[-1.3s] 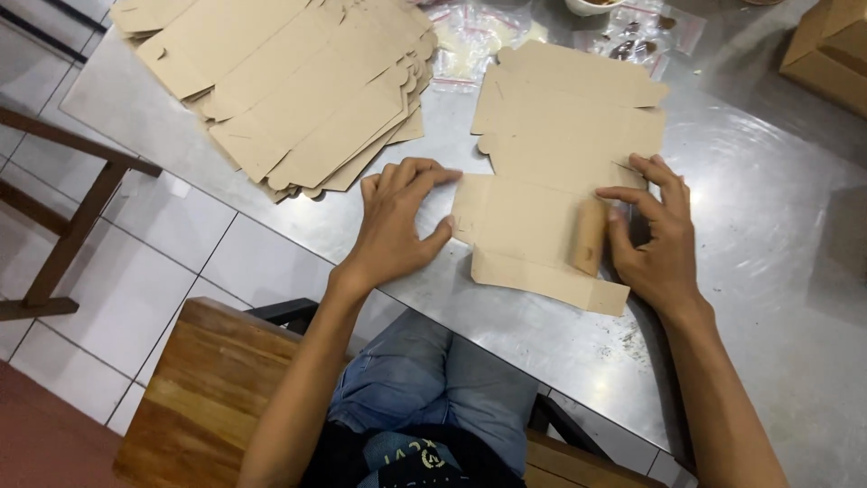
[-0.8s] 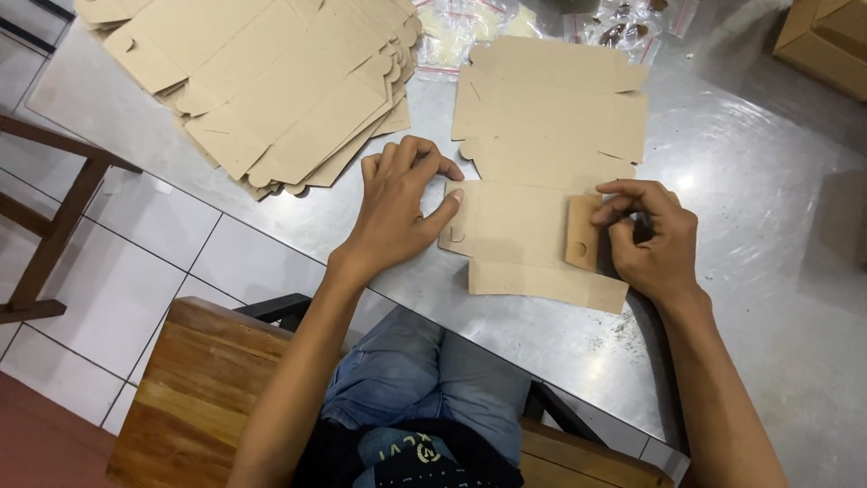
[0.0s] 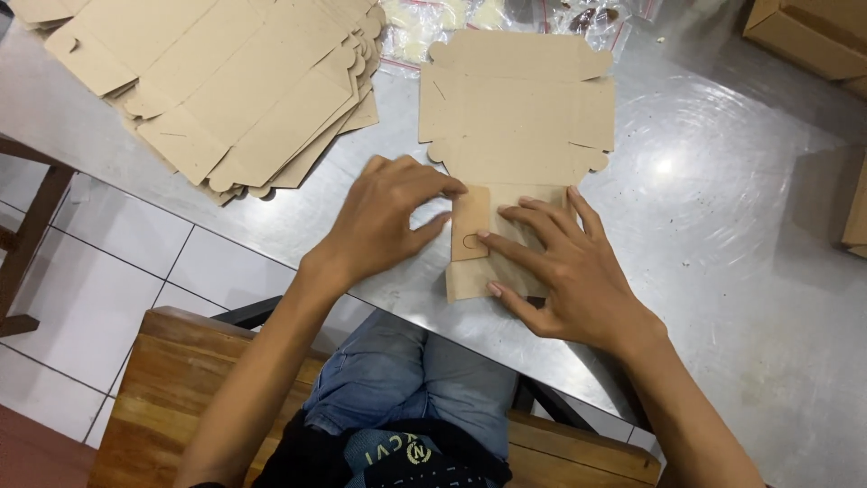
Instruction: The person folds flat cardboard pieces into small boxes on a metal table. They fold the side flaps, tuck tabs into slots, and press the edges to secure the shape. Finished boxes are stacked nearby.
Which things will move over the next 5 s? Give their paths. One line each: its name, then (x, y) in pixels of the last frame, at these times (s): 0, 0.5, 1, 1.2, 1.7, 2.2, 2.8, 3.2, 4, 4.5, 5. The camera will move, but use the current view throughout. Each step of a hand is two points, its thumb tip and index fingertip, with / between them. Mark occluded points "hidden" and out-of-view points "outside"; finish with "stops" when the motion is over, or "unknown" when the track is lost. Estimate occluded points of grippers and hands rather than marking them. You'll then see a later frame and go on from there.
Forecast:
left hand: (448, 215)/(460, 190) (459, 191)/(465, 137) (460, 249)/(470, 145) (462, 262)/(471, 143) (462, 212)/(467, 121) (461, 189)/(465, 129) (468, 246)/(468, 125) (468, 257)/(463, 116) (456, 199)/(457, 112) (454, 184)/(452, 107) (459, 206)/(454, 109)
right hand: (489, 288)/(478, 238) (491, 283)/(479, 238) (495, 275)/(479, 234) stops

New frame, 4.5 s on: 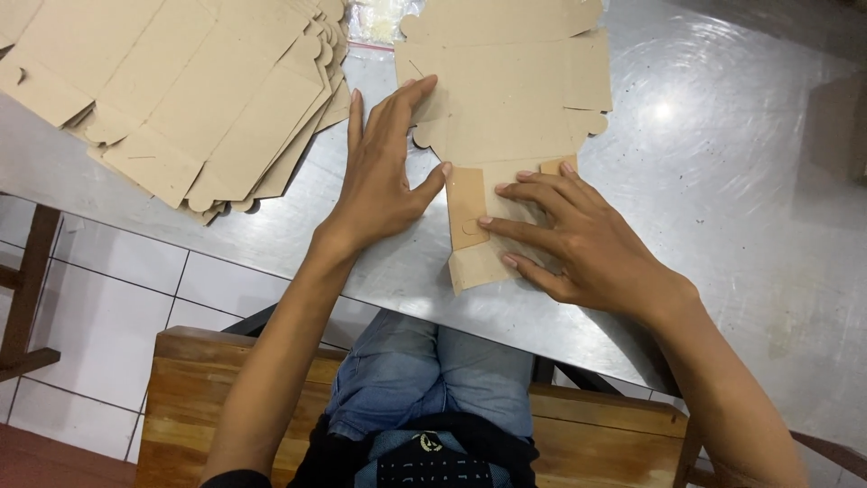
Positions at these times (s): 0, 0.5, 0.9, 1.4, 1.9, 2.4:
left hand: (446, 167)/(434, 84) (455, 190)/(435, 85) (467, 227)/(448, 92) (468, 249)/(453, 94) (468, 229)/(458, 106) (445, 182)/(465, 153)
right hand: (504, 259)/(480, 223) (506, 261)/(481, 225) (507, 259)/(482, 223) (507, 260)/(483, 222) (510, 260)/(483, 221) (633, 191)/(566, 186)

